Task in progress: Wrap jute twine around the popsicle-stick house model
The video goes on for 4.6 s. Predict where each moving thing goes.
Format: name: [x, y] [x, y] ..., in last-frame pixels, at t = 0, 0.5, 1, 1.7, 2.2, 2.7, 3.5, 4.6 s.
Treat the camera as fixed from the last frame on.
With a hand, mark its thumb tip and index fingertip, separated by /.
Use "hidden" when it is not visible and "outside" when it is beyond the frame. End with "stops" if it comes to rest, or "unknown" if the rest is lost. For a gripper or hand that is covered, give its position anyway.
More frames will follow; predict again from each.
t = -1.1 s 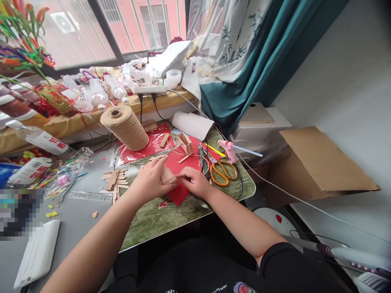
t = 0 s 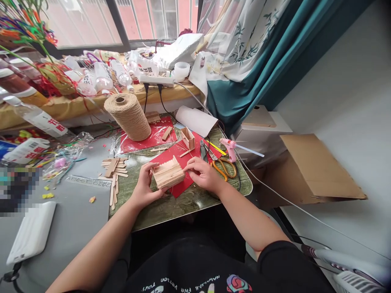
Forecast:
left hand: [166, 187]/[158, 165] [160, 187]/[158, 184] [161, 187]/[160, 186] [159, 186]/[157, 186] [159, 187]/[157, 184] [156, 187]/[157, 185] [156, 188]/[156, 186] [155, 187]/[154, 188]
right hand: [189, 172]/[184, 173] [186, 175]/[183, 175] [186, 177]/[184, 176] [184, 179]/[185, 176] [184, 178]/[185, 176] [182, 171]/[182, 172] [180, 171]/[181, 172] [180, 168]/[181, 169]

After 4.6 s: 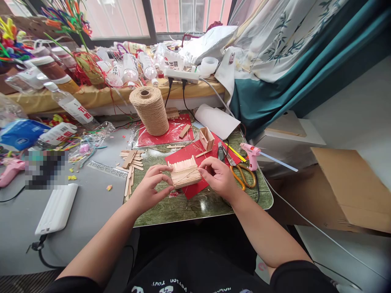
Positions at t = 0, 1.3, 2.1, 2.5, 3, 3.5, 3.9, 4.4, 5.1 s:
strand of jute twine: [199, 169] [201, 171] [201, 172] [201, 172] [202, 174] [203, 177] stops
right hand: [200, 170]/[201, 171] [201, 171]/[202, 173] [202, 173]/[202, 174] [203, 174]/[202, 174] [204, 176]/[203, 176] [206, 179]/[204, 179] stops

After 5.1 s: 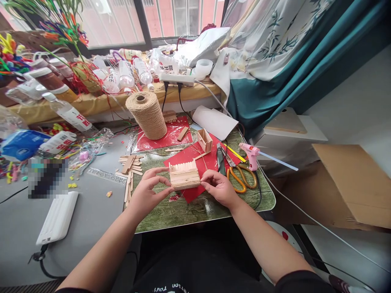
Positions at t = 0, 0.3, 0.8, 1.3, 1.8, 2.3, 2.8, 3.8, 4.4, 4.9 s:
popsicle-stick house model: [185, 175] [184, 175] [184, 175] [185, 174] [187, 174] [192, 174] [187, 172] [174, 173] stops
strand of jute twine: [201, 181] [201, 181] [201, 181] [200, 181] [201, 181] [202, 181] [198, 179] [185, 175] [188, 172] [190, 174]
left hand: [171, 187]/[168, 187] [172, 187]/[168, 188] [172, 187]/[168, 189] [173, 188]/[172, 184] [178, 186]/[177, 186] [197, 187]/[198, 165] [188, 186]/[178, 159] [170, 190]/[167, 179] [169, 190]/[168, 179] [167, 187]/[168, 187]
right hand: [202, 184]/[203, 182] [202, 183]/[203, 183] [202, 184]/[202, 182] [202, 184]/[201, 183] [202, 182]/[202, 183] [203, 183]/[202, 183] [200, 181]/[196, 182] [189, 177]/[183, 178] [192, 173]/[187, 175] [195, 175]/[191, 176]

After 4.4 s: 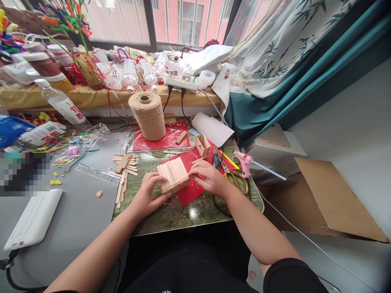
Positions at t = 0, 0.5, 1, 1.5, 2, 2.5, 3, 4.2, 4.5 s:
popsicle-stick house model: [173, 175] [175, 174] [177, 172] [180, 173] [181, 171] [184, 173] [182, 176] [188, 174] [188, 173]
strand of jute twine: [189, 175] [191, 177] [190, 178] [191, 176] [192, 176] [193, 175] [191, 175] [198, 170] [198, 171]
left hand: [167, 192]/[166, 181] [166, 188]/[167, 189] [181, 184]/[180, 172] [187, 183]/[185, 159] [184, 184]/[178, 156] [181, 188]/[172, 163] [176, 182]/[172, 169] [192, 181]/[188, 159] [192, 181]/[189, 158]
right hand: [193, 176]/[188, 178] [194, 179]/[191, 179] [192, 180]/[191, 179] [194, 178]/[191, 178] [197, 178]/[191, 178] [199, 178]/[191, 179] [198, 178]/[188, 179] [201, 174]/[198, 172] [200, 175]/[197, 174]

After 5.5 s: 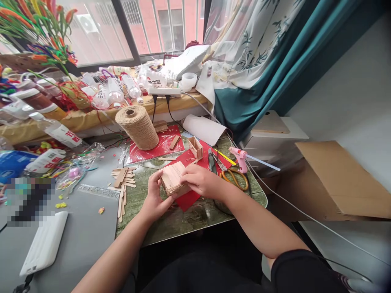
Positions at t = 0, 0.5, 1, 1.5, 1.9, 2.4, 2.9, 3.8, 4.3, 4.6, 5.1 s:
strand of jute twine: [181, 181] [180, 183] [185, 181] [188, 180] [190, 181] [186, 183] [180, 185] [179, 184] [186, 182] [187, 181] [193, 182]
left hand: [175, 193]/[163, 172] [168, 196]/[170, 192] [169, 194]/[171, 193] [169, 194]/[172, 193] [186, 189]/[178, 166] [181, 191]/[170, 163] unknown
right hand: [185, 183]/[180, 186] [184, 185]/[179, 189] [191, 183]/[185, 184] [193, 182]/[189, 183] [193, 182]/[190, 182] [190, 184]/[188, 185] [184, 188]/[181, 191] [185, 185]/[179, 188] [194, 182]/[185, 184] [194, 183]/[186, 184] [198, 183]/[193, 183]

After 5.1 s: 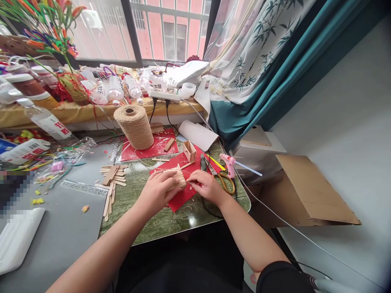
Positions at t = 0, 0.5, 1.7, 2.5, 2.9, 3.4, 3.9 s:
popsicle-stick house model: [176, 179] [177, 180] [159, 189] stops
strand of jute twine: [187, 181] [187, 182] [164, 193] [170, 189] [172, 190] stops
left hand: [179, 188]/[178, 184] [182, 188]/[180, 171] [153, 206]/[148, 193] [150, 205]/[151, 203] [150, 204]/[151, 204] [155, 205]/[149, 195] [158, 205]/[143, 181]
right hand: [191, 183]/[187, 183] [188, 185]/[185, 185] [172, 196]/[162, 196] [176, 191]/[169, 193] [177, 194]/[172, 194] stops

